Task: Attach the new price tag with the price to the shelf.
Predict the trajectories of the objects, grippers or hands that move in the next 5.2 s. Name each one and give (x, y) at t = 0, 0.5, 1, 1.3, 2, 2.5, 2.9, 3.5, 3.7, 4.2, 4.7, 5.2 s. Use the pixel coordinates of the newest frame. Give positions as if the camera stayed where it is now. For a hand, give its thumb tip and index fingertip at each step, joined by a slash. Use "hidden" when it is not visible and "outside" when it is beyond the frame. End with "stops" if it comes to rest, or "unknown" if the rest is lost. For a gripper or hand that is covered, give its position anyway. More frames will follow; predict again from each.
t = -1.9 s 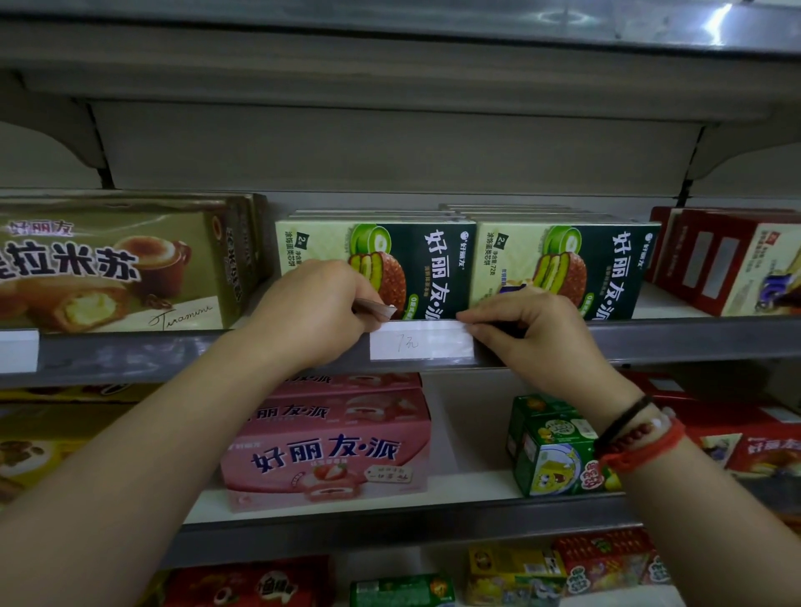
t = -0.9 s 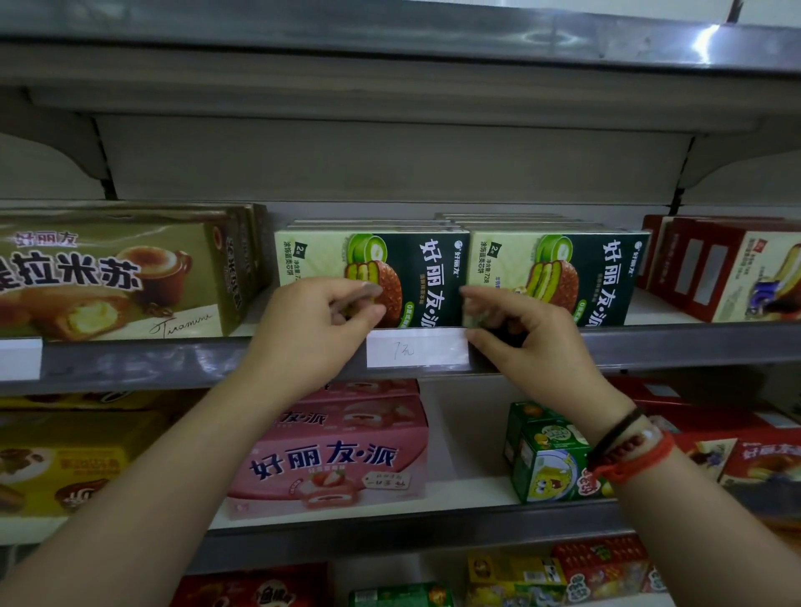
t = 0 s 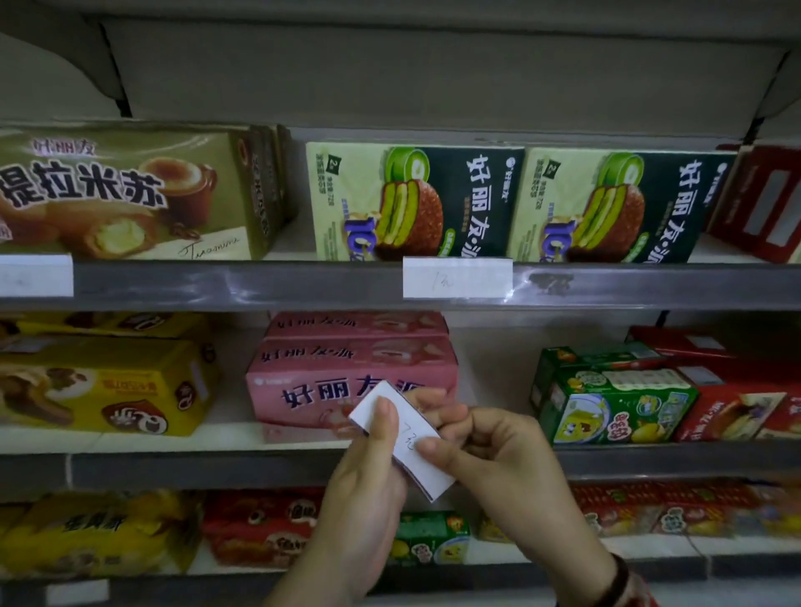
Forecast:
white handwritten 7元 price tag: (408, 438) (401, 459) (431, 450) (434, 442) (441, 436) (444, 437) (442, 440) (441, 441) (439, 441) (434, 443) (426, 445) (417, 446)
white handwritten 12元 price tag: hidden (378, 484) (325, 465) hidden hidden hidden hidden hidden hidden hidden hidden hidden
left hand: (388, 389)/(449, 397) (366, 448)/(416, 439) (356, 434)/(367, 430) (385, 416)/(391, 387) (414, 428)/(411, 411) (416, 435)/(412, 419) (412, 439)/(410, 428) (409, 441)/(410, 431) (406, 440)/(413, 423) (400, 440)/(410, 431) (393, 443)/(401, 434) (385, 444)/(396, 431)
right hand: (411, 445)/(432, 463) (414, 464)/(400, 467) (448, 444)/(442, 450) (450, 431)/(448, 434) (450, 430)/(445, 422) (459, 434)/(455, 427) (457, 435)/(453, 428) (455, 438)/(449, 433) (455, 439)/(450, 431) (456, 439)/(451, 429) (449, 435)/(438, 425) (443, 438)/(429, 421)

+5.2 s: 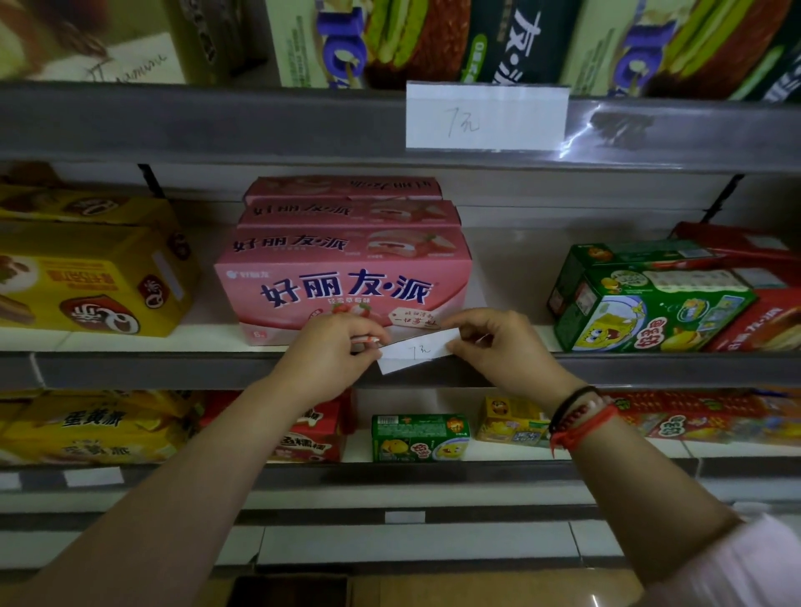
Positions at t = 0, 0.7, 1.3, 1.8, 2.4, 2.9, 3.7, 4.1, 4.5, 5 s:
white handwritten 7元 price tag: (419, 350) (413, 354) (400, 359) (372, 363) (352, 363) stops
white handwritten 12元 price tag: hidden hidden hidden hidden hidden hidden hidden (267, 383) (267, 415) (139, 400)
left hand: (383, 348)/(396, 335) (377, 348)/(391, 335) (363, 348)/(378, 336) (323, 352)/(347, 339) (299, 350)/(326, 335) (310, 347)/(327, 335) (313, 354)/(316, 310) (237, 320)/(304, 314) (252, 380)/(271, 377) (120, 395)/(120, 395)
right hand: (448, 342)/(433, 324) (449, 339)/(432, 329) (439, 346)/(424, 339) (414, 347)/(399, 344) (395, 348)/(380, 342) (393, 349)/(380, 341) (396, 352)/(382, 322) (321, 393)/(306, 392) (283, 413)/(266, 423) (152, 394)/(143, 403)

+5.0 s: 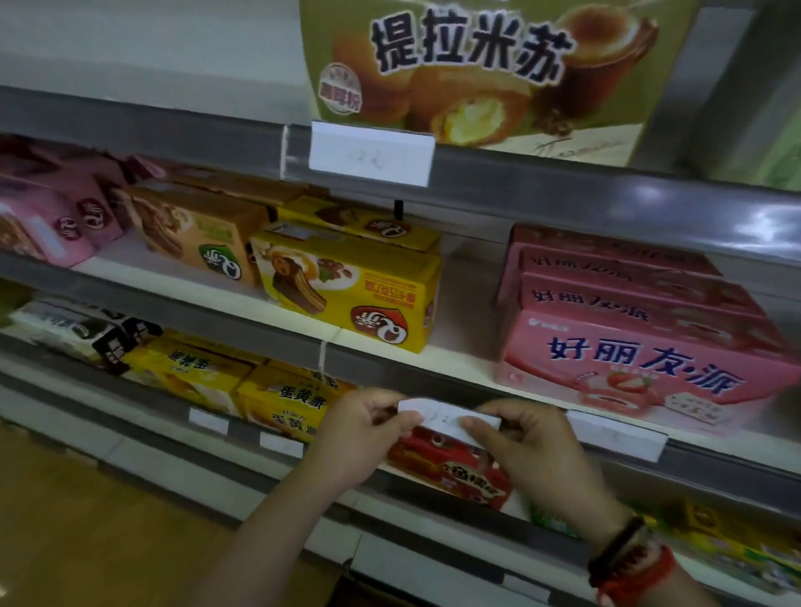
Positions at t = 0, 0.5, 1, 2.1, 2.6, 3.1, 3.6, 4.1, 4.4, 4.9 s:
white handwritten 12元 price tag: (447, 421) (326, 340) (330, 334) (336, 347) (336, 341) (334, 340) (335, 343) (336, 338) (336, 341) (331, 343)
left hand: (423, 408)/(432, 411) (306, 328)/(292, 325) (306, 318)/(306, 321) (314, 329)/(317, 328) (320, 328)/(321, 329) (322, 332)/(308, 336) (319, 333)/(320, 333) (321, 327)/(317, 332) (321, 331)/(320, 333) (316, 334)/(320, 333)
right hand: (462, 419)/(453, 426) (342, 348)/(344, 341) (343, 333)/(352, 323) (341, 349)/(341, 341) (333, 336)/(336, 333) (330, 337)/(334, 338) (330, 340)/(334, 343) (334, 336)/(337, 334) (332, 340)/(337, 340) (326, 340)/(332, 342)

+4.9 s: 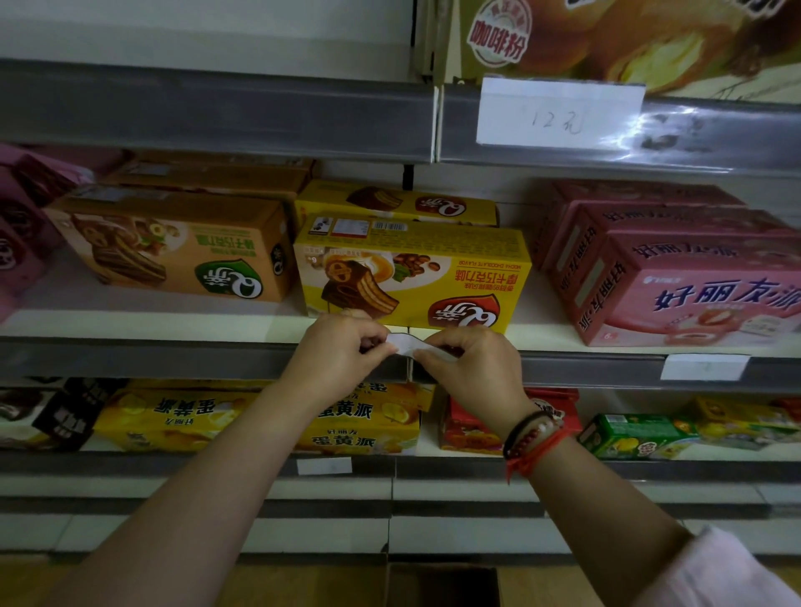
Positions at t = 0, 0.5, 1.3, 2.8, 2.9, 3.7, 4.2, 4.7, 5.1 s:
white handwritten 12元 price tag: (417, 347) (417, 347) (418, 357) (374, 360) (374, 360) (364, 360) stops
left hand: (397, 341)/(394, 339) (391, 325)/(401, 323) (386, 329)/(402, 326) (343, 333)/(360, 335) (343, 332)/(360, 334) (332, 331)/(349, 333) (331, 333)/(349, 333) (330, 332)/(346, 331) (332, 338)/(341, 321)
right hand: (416, 345)/(416, 346) (417, 346)/(415, 340) (458, 347)/(440, 338) (428, 344)/(402, 337) (428, 346)/(402, 339) (420, 354)/(393, 338) (415, 355)/(391, 337) stops

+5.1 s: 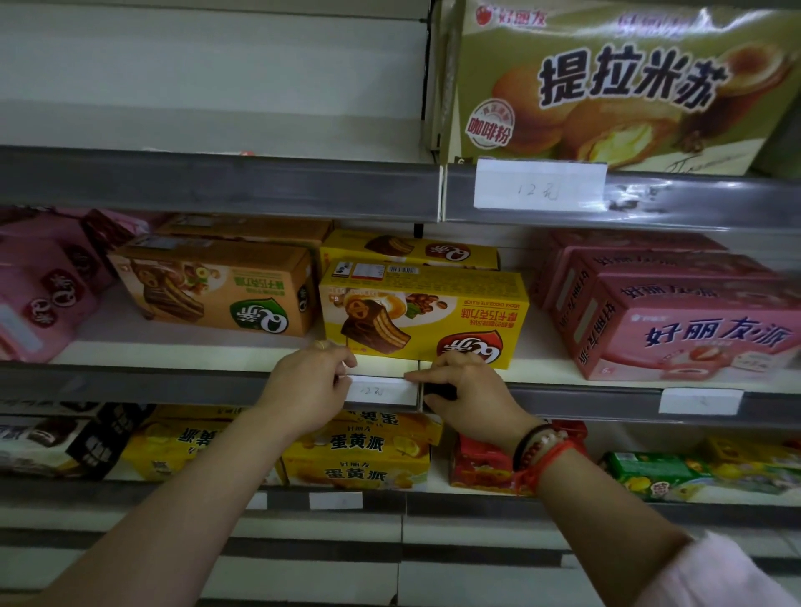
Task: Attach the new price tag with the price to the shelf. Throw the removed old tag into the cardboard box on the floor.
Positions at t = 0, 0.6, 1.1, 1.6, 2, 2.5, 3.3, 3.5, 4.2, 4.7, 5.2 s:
red, yellow and white printed price tag: hidden (185, 146) (185, 146) (203, 159) (210, 150) (225, 143) (442, 246) (533, 355) outside outside outside
left hand: (350, 369)/(358, 354) (294, 225)/(305, 223) (102, 75)/(134, 79) (179, 151)/(142, 113) (195, 158)/(182, 123) (186, 133)/(208, 117) (397, 247)/(430, 211) (490, 357)/(527, 328) outside outside outside
right hand: (426, 390)/(404, 368) (324, 271)/(297, 256) (255, 116)/(247, 103) (210, 158)/(214, 129) (214, 158)/(204, 111) (264, 134)/(246, 126) (495, 244)/(472, 206) (584, 359)/(575, 329) outside outside outside

